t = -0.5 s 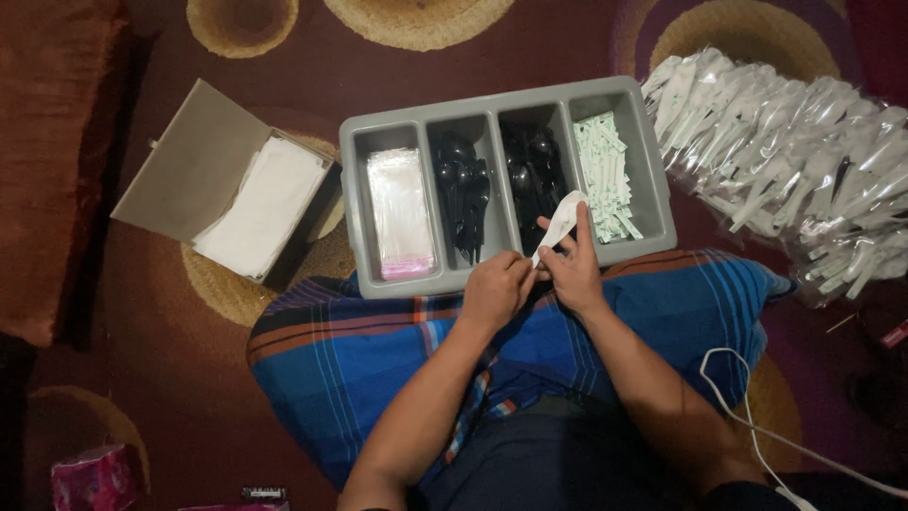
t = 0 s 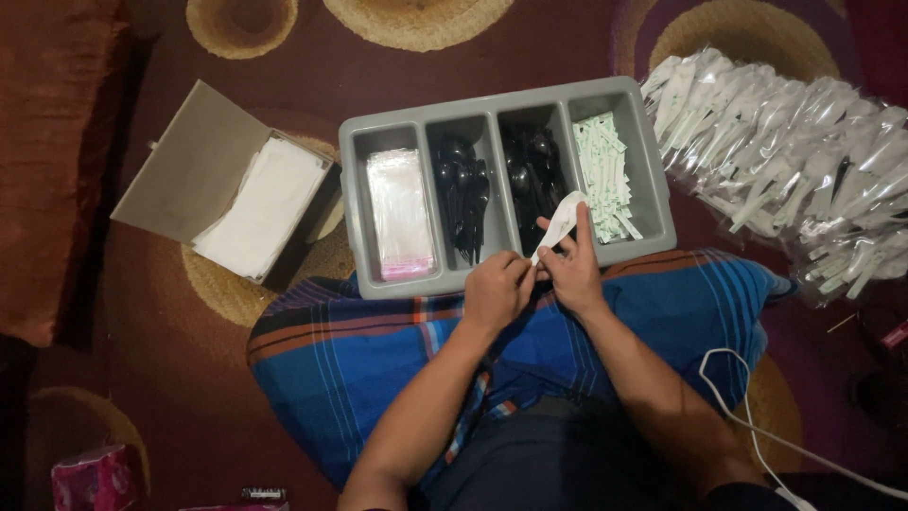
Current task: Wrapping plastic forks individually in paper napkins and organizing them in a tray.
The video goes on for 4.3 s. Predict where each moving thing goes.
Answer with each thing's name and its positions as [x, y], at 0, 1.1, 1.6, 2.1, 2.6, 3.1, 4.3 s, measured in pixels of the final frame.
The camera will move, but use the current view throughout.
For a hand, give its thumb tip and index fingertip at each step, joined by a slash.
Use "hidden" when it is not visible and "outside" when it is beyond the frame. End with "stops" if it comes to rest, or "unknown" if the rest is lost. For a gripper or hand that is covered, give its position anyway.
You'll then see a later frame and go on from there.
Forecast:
left hand: [531, 268]/[528, 266] [532, 270]/[526, 276] [539, 269]/[531, 258] [536, 262]/[533, 261] [541, 265]/[537, 252] [545, 271]/[546, 243] [555, 282]/[553, 240]
right hand: [543, 250]/[590, 205] [544, 250]/[590, 206] [549, 245]/[598, 202] [545, 249]/[594, 204] [547, 245]/[596, 203] [553, 241]/[606, 201] [557, 236]/[609, 199]

